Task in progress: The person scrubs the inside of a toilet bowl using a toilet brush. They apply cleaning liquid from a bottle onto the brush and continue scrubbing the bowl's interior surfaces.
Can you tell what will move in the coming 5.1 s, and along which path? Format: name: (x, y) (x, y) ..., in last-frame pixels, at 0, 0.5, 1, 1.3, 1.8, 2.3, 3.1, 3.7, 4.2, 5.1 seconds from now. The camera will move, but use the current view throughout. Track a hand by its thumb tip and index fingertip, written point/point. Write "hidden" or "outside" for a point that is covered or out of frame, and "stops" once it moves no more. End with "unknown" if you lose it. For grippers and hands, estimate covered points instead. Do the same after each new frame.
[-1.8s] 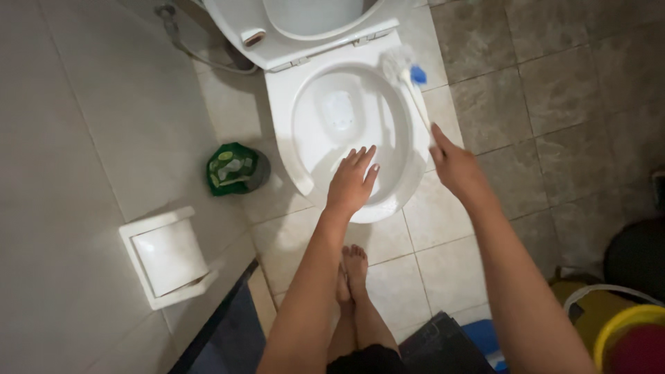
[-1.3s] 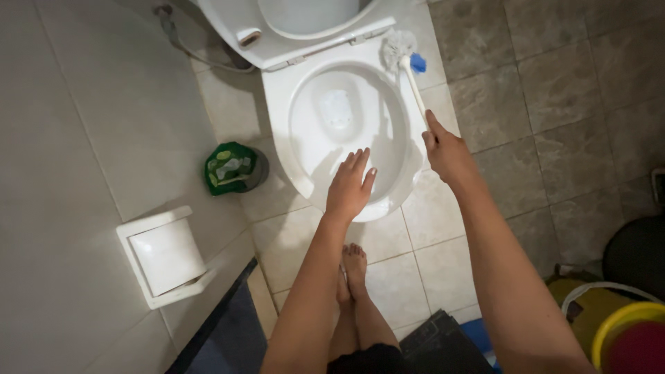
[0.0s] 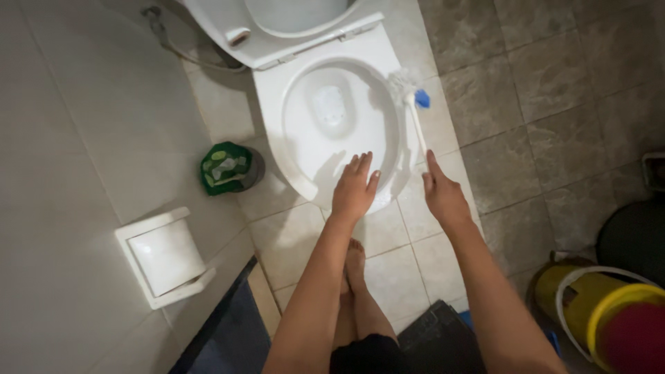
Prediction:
white and blue toilet brush: (419, 129) (412, 173) (410, 218) (409, 158) (395, 206) (395, 243) (404, 227) (385, 226) (392, 225) (323, 246)
left hand: (376, 173)/(369, 154) (378, 179)/(371, 159) (377, 194)/(370, 173) (373, 207)/(367, 186) (370, 216)/(365, 194) (367, 222)/(360, 201) (364, 224)/(358, 202) (363, 221)/(357, 199) (355, 223)/(349, 201) (307, 224)/(289, 201)
right hand: (423, 181)/(430, 156) (415, 220)/(423, 193) (412, 266)/(422, 239) (407, 210)/(418, 186) (391, 250)/(403, 226) (391, 283)/(399, 264) (398, 275)/(406, 249) (383, 273)/(390, 248) (390, 273)/(398, 248) (344, 290)/(342, 259)

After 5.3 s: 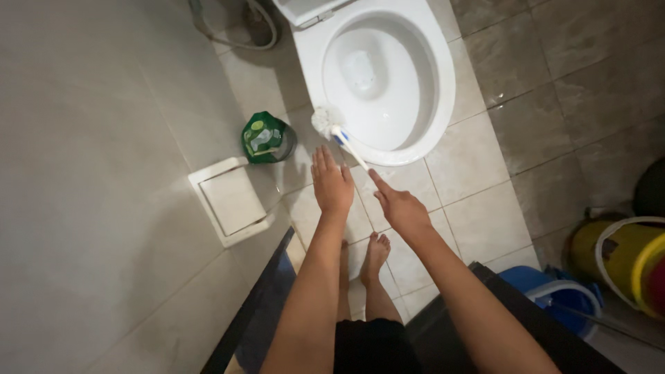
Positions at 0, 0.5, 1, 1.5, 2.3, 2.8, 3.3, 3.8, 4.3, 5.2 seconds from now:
white and blue toilet brush: (357, 156) (360, 144) (378, 169) (353, 116) (340, 116) (367, 54) (353, 61) (413, 31) (374, 55) (369, 53)
left hand: (345, 166)/(324, 146) (326, 166)/(310, 150) (321, 162)/(304, 147) (331, 156)/(314, 141) (329, 133)/(312, 120) (329, 134)/(311, 120) (329, 128)/(312, 113) stops
right hand: (377, 197)/(374, 173) (380, 181)/(375, 158) (402, 212)/(398, 188) (370, 153)/(367, 131) (357, 152)/(354, 130) (385, 92)/(383, 69) (359, 105)/(364, 84) (410, 75)/(417, 50) (380, 92)/(379, 81) (365, 63)/(361, 71)

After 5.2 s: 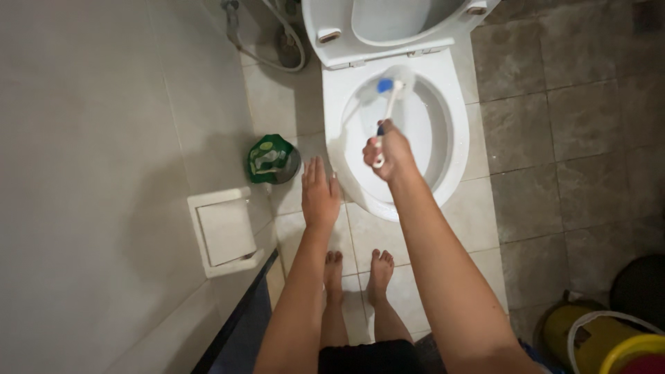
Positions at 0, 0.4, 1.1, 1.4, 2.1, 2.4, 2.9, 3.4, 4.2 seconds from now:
white and blue toilet brush: (389, 112) (370, 142) (361, 168) (395, 228) (429, 218) (437, 216) (444, 222) (436, 109) (394, 101)
left hand: (334, 174)/(319, 156) (331, 176)/(317, 159) (337, 177)/(323, 159) (346, 187)/(333, 170) (385, 210)/(375, 192) (389, 211)/(377, 194) (390, 207)/(378, 190) (388, 202)/(376, 186) (385, 193)/(372, 177)
right hand: (384, 121)/(378, 126) (369, 152)/(366, 159) (365, 189)/(361, 195) (406, 251)/(405, 239) (440, 244)/(437, 225) (461, 249)/(451, 226) (472, 251)/(464, 226) (475, 135)/(448, 108) (429, 130)/(404, 110)

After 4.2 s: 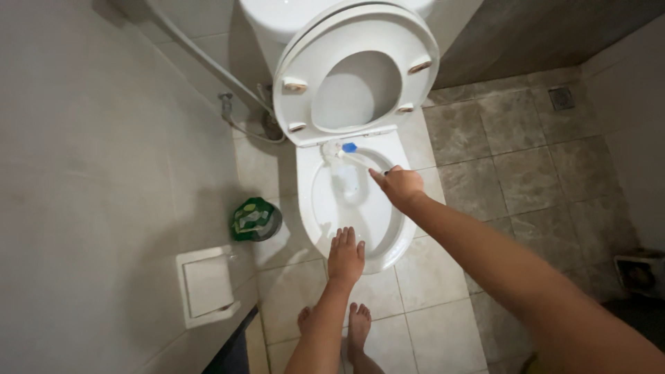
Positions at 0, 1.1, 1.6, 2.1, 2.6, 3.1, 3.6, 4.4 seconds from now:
white and blue toilet brush: (362, 162) (361, 240) (370, 183) (355, 209) (382, 257) (358, 237) (364, 231) (356, 212)
left hand: (362, 242)/(350, 228) (356, 236)/(345, 222) (344, 241)/(331, 227) (343, 240)/(330, 226) (340, 242)/(328, 226) (341, 238)/(329, 222) (344, 235)/(331, 219) (347, 210)/(339, 193)
right hand: (393, 185)/(372, 169) (363, 247)/(368, 251) (378, 196)/(380, 198) (358, 217)/(359, 223) (393, 269)/(390, 262) (371, 256)/(368, 244) (374, 248)/(373, 234) (361, 230)/(356, 222)

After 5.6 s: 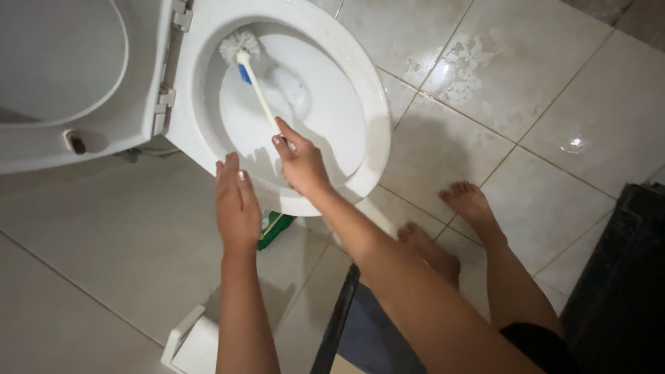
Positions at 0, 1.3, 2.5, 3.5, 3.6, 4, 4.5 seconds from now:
white and blue toilet brush: (264, 104) (279, 179) (339, 140) (298, 86) (306, 73) (290, 45) outside
left hand: (240, 172)/(235, 155) (246, 189)/(233, 172) (287, 179)/(273, 169) (308, 127)/(306, 141) (303, 120)/(298, 143) (326, 93)/(328, 125) (339, 84)/(346, 120)
right hand: (270, 137)/(274, 116) (294, 195)/(293, 180) (355, 144)/(360, 129) (298, 52)/(303, 67) (306, 24)/(312, 39) outside/(272, 9) outside

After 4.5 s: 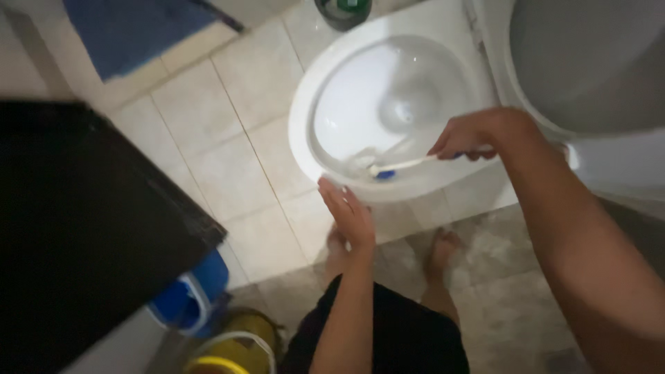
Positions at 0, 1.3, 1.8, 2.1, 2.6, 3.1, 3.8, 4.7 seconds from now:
white and blue toilet brush: (412, 163) (407, 161) (356, 158) (400, 161) (400, 175) (376, 158) (407, 165) (392, 146)
left hand: (345, 191)/(322, 181) (358, 196)/(337, 188) unknown
right hand: (439, 160)/(429, 158) (412, 161)/(410, 158) (382, 176)/(368, 164) (424, 174)/(416, 165) (430, 190)/(429, 187) (392, 179)/(385, 163) (428, 190)/(422, 172) (394, 158)/(387, 164)

